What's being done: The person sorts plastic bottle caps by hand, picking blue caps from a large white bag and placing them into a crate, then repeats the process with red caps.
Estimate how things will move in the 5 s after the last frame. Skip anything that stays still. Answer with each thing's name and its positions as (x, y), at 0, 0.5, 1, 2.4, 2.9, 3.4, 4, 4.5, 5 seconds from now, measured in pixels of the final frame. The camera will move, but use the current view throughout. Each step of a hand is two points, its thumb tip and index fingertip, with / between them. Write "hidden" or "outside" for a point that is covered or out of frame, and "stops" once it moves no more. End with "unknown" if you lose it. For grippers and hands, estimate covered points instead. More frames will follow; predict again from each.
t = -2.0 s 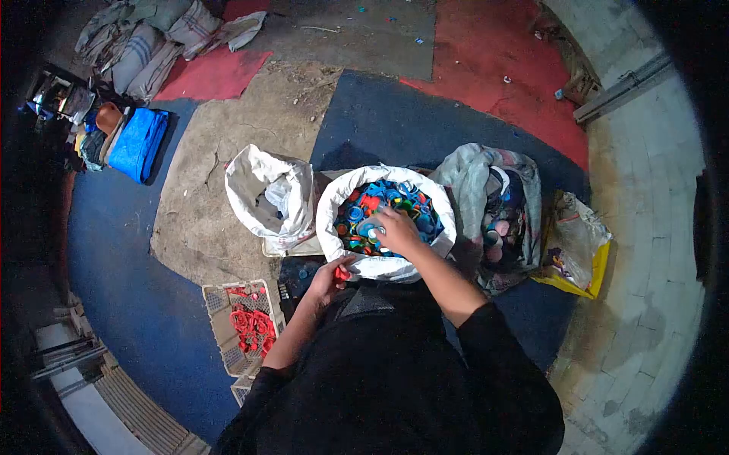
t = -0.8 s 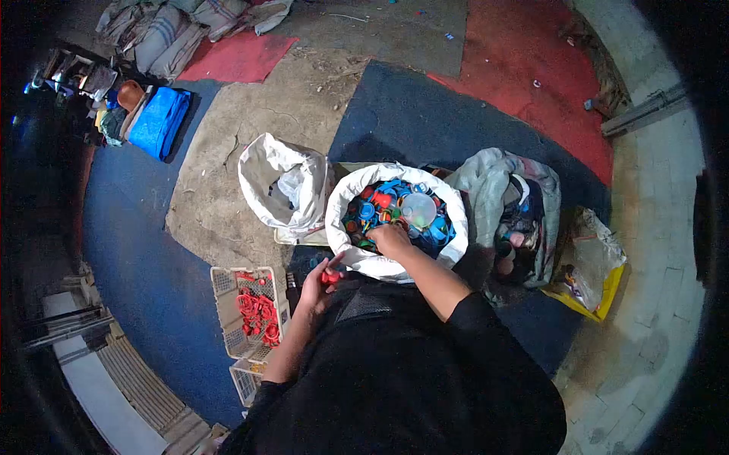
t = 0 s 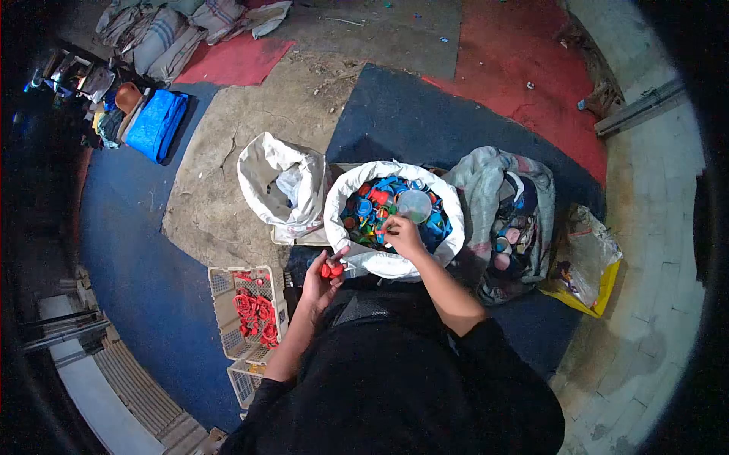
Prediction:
handful of red bottle caps: (331, 270) (343, 264) (333, 277) (377, 250) (353, 247) (347, 256) (351, 254) (342, 262) (338, 274)
clear round plastic cup: (413, 206) (413, 206) (413, 206) (413, 206) (413, 206) (398, 209) (374, 232) stops
left hand: (322, 253)/(329, 266) (336, 247)/(342, 261) (325, 259)/(330, 273) (374, 236)/(388, 239) (351, 229)/(354, 238) (344, 239)/(351, 246) (349, 240)/(355, 247) (340, 247)/(343, 255) (335, 259)/(339, 268)
right hand: (382, 235)/(383, 229) (382, 241)/(383, 232) (380, 245)/(378, 239) (383, 263)/(383, 254) (397, 256)/(401, 248) (387, 225)/(394, 204) (405, 237)/(414, 220) (432, 211)/(431, 205) (425, 202)/(428, 199)

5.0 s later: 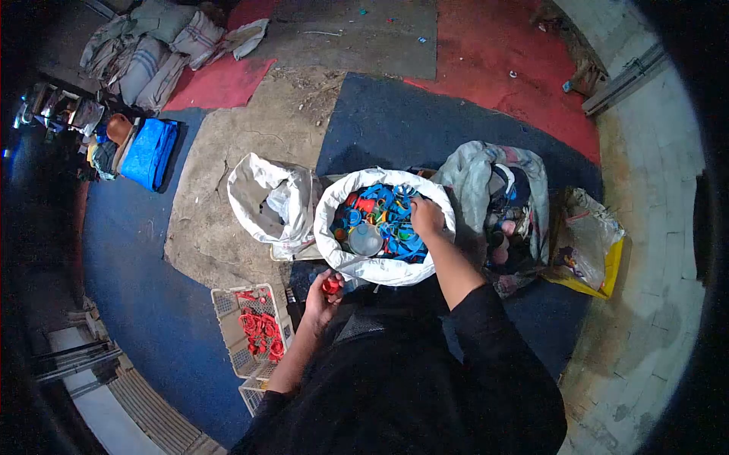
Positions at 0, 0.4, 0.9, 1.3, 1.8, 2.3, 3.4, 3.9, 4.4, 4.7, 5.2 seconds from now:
handful of red bottle caps: (331, 286) (330, 294) (336, 289) (359, 278) (368, 278) (349, 280) (341, 288) (333, 292) (362, 279) (374, 273) (349, 273)
left hand: (326, 271)/(331, 279) (325, 280)/(329, 289) (331, 272)/(336, 283) (351, 260)/(364, 267) (365, 255)/(379, 259) (343, 263)/(349, 272) (334, 272)/(342, 280) (324, 275)/(333, 284) (354, 261)/(367, 265) (364, 255)/(382, 258) (344, 257)/(353, 262)
right hand: (413, 205)/(415, 202) (408, 209)/(413, 206) (416, 239)/(418, 227) (422, 243)/(422, 242) (374, 295)/(371, 287) (385, 242)/(400, 226) (427, 232)/(424, 230) (420, 233)/(425, 228) (432, 250)/(427, 242) (399, 268)/(403, 266) (400, 246)/(406, 233)

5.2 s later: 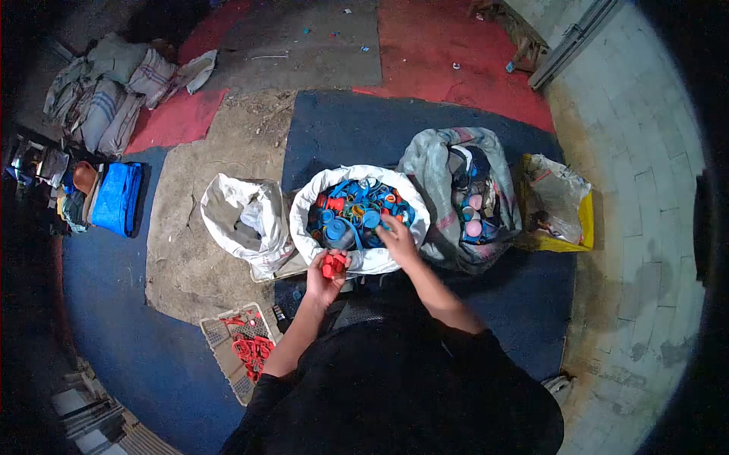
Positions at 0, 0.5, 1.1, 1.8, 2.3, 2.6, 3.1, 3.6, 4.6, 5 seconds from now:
handful of red bottle caps: (333, 265) (322, 272) (320, 260) (342, 244) (344, 242) (350, 242) (335, 239) (336, 324) (304, 358) (284, 361)
left hand: (324, 250)/(334, 253) (313, 248)/(322, 251) (311, 235)/(321, 236) (332, 222)/(348, 219) (332, 218)/(355, 217) (325, 227)/(343, 224) (299, 266)/(290, 252) (320, 373)/(312, 370) (292, 412)/(282, 412) (257, 396)/(249, 397)
right hand: (376, 230)/(379, 218) (355, 238)/(351, 234) (383, 223)/(390, 212) (396, 208)/(386, 206) (338, 242)/(341, 234) (342, 221)/(346, 206) (301, 243)/(293, 246) (317, 355)/(311, 357) (286, 405)/(278, 397) (243, 390)/(241, 388)

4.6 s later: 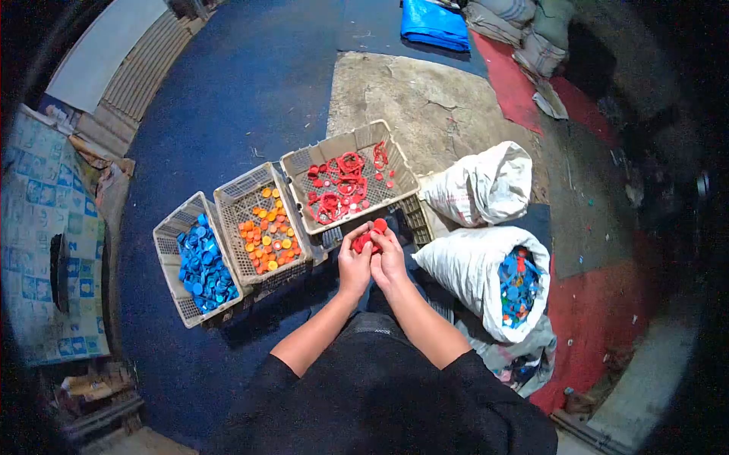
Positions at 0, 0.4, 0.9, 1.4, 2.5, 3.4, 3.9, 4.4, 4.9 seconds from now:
handful of red bottle caps: (368, 239) (352, 213) (354, 202) (349, 189) stops
handful of blue bottle caps: hidden hidden hidden hidden hidden hidden (555, 326) (525, 296) (486, 256)
left hand: (371, 242)/(365, 228) (362, 193)/(353, 181) (357, 171)/(346, 165) (303, 166)/(310, 171) (462, 240)/(460, 243) (501, 300)/(504, 300) (501, 294)/(500, 297) (535, 282)/(525, 295) (497, 245)/(496, 256)
right hand: (374, 233)/(377, 222) (364, 175)/(362, 171) (362, 163)/(359, 161) (360, 137)/(353, 145) (494, 304)/(497, 305) (519, 314)/(518, 314) (558, 333)/(556, 321) (524, 295)/(533, 288) (508, 317)/(503, 324)

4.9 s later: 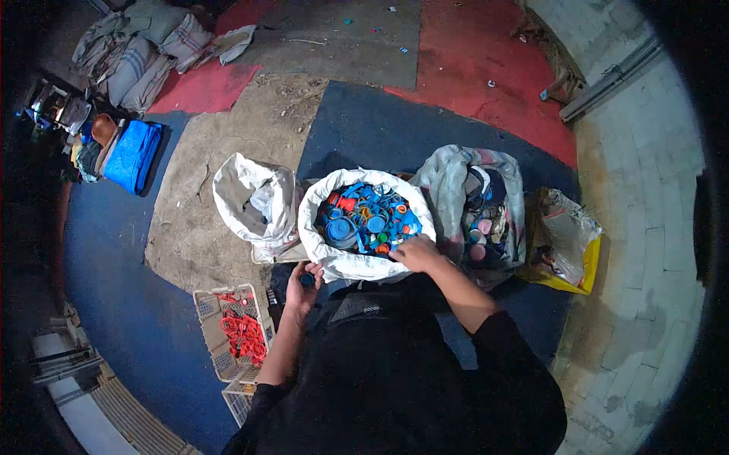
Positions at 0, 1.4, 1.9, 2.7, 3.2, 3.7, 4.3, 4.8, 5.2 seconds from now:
handful of blue bottle caps: (308, 280) (343, 249) (348, 255) (328, 274) (328, 275) (321, 282) (351, 262) (366, 258) (333, 277)
left hand: (300, 263)/(313, 263) (331, 230)/(355, 232) (339, 233)/(355, 240) (325, 255)/(335, 252) (325, 254)/(333, 251) (315, 265)/(325, 260) (344, 242)/(360, 243) (358, 239)/(374, 244) (324, 260)/(333, 266)
right hand: (393, 256)/(403, 255) (391, 233)/(390, 227) (362, 256)/(361, 240) (409, 226)/(406, 217) (383, 230)/(383, 224) (392, 242)/(392, 242) (408, 250)/(405, 232) (373, 267)/(368, 248) (398, 237)/(411, 215)

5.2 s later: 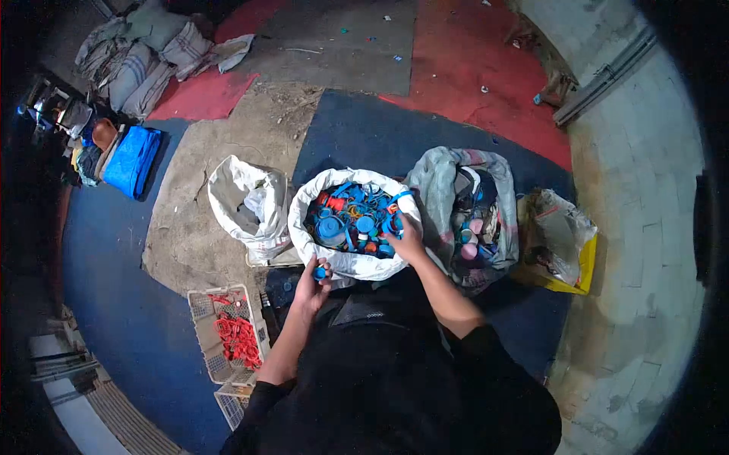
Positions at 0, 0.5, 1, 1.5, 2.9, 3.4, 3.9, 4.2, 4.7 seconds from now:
handful of blue bottle caps: (320, 272) (311, 281) (305, 285) (299, 276) (341, 242) (353, 239) (327, 259) (320, 261) (311, 266)
left hand: (312, 255)/(320, 261) (302, 264)/(311, 269) (295, 269)/(304, 274) (289, 259)/(299, 264) (328, 223)/(345, 229) (345, 217)/(362, 222) (321, 238)/(326, 247) (316, 240)/(320, 249) (304, 245)/(310, 252)
right hand: (385, 234)/(399, 212) (339, 259)/(343, 244) (384, 216)/(384, 204) (383, 216)/(385, 218) (384, 225)/(384, 206) (358, 244)/(359, 232) (388, 221)/(387, 219) (353, 231)/(360, 219) (389, 213)/(389, 206)

